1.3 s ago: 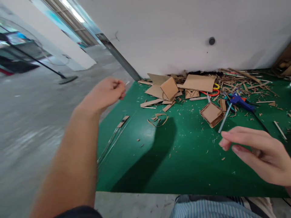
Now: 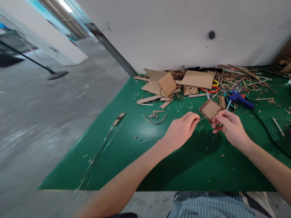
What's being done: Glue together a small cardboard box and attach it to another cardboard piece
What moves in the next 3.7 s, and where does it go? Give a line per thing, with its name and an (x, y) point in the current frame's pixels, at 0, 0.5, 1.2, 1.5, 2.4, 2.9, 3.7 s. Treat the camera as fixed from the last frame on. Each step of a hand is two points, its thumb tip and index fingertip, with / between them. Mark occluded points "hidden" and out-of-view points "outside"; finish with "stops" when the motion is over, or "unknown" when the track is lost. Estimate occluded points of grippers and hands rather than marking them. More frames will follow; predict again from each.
thin metal wire: (203, 118) (195, 126) hidden hidden (257, 72) (256, 72) (228, 46)
left hand: (198, 121)/(198, 120) (168, 103)/(168, 103) (180, 108)/(178, 103) (218, 121)/(211, 101) (211, 125)/(213, 107) (213, 127)/(214, 108) (208, 113)/(208, 101)
right hand: (215, 115)/(217, 119) (226, 107)/(219, 114) unknown

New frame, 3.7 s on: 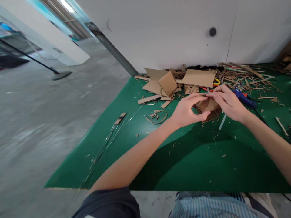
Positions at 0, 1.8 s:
thin metal wire: (230, 42) (199, 48)
right hand: (214, 95)/(205, 98) (198, 100)/(197, 83)

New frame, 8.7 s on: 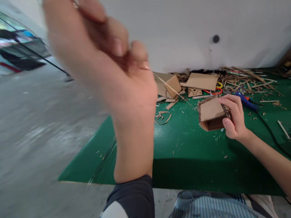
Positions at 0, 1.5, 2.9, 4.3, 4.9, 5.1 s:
small cardboard box: (213, 113) (216, 86) (213, 86) (217, 86) stops
thin metal wire: (211, 64) (226, 46) (225, 48) (228, 50) (227, 48) (227, 46)
right hand: (223, 121)/(218, 100) (232, 76)/(223, 71) (226, 74)/(219, 72) (234, 72)/(222, 72) (230, 73)/(221, 72) (231, 72)/(222, 72)

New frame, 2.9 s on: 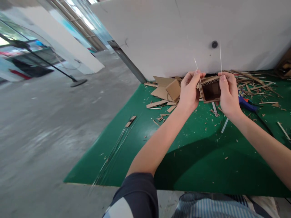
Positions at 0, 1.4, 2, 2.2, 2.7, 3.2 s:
thin metal wire: (192, 48) (196, 45) (197, 45) (198, 45) (192, 48) (193, 47)
left hand: (199, 70)/(201, 77) (206, 73)/(206, 75) (202, 72)/(202, 72) (203, 74)/(204, 74) (199, 69)/(201, 67) (203, 74)/(204, 73)
right hand: (223, 78)/(217, 76) (230, 76)/(220, 76) (226, 77)/(219, 75) (227, 76)/(219, 75) (224, 78)/(214, 77) (231, 76)/(219, 75)

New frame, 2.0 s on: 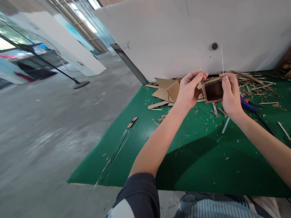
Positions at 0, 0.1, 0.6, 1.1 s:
thin metal wire: (222, 56) (222, 55) (216, 59) (223, 55)
thin metal wire: (197, 47) (198, 47) (192, 50) (193, 49)

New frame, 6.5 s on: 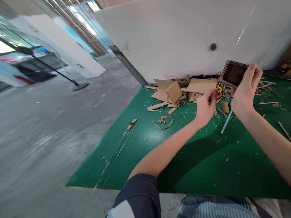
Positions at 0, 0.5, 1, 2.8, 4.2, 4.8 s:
small cardboard box: hidden hidden (232, 77) (225, 84) (207, 92) (208, 91)
large folded cardboard piece: (202, 86) (202, 86) (202, 86) (201, 101) (205, 116) (205, 116)
thin metal wire: hidden hidden (249, 48) (266, 24) (228, 53) (228, 56)
thin metal wire: (240, 38) (238, 37) (224, 39) (221, 34) (194, 56) (196, 57)
left hand: (216, 93)/(220, 90) (217, 95)/(221, 93) (219, 100)/(221, 102) (212, 131)/(211, 122) (203, 99)/(208, 79) (200, 94)/(205, 80)

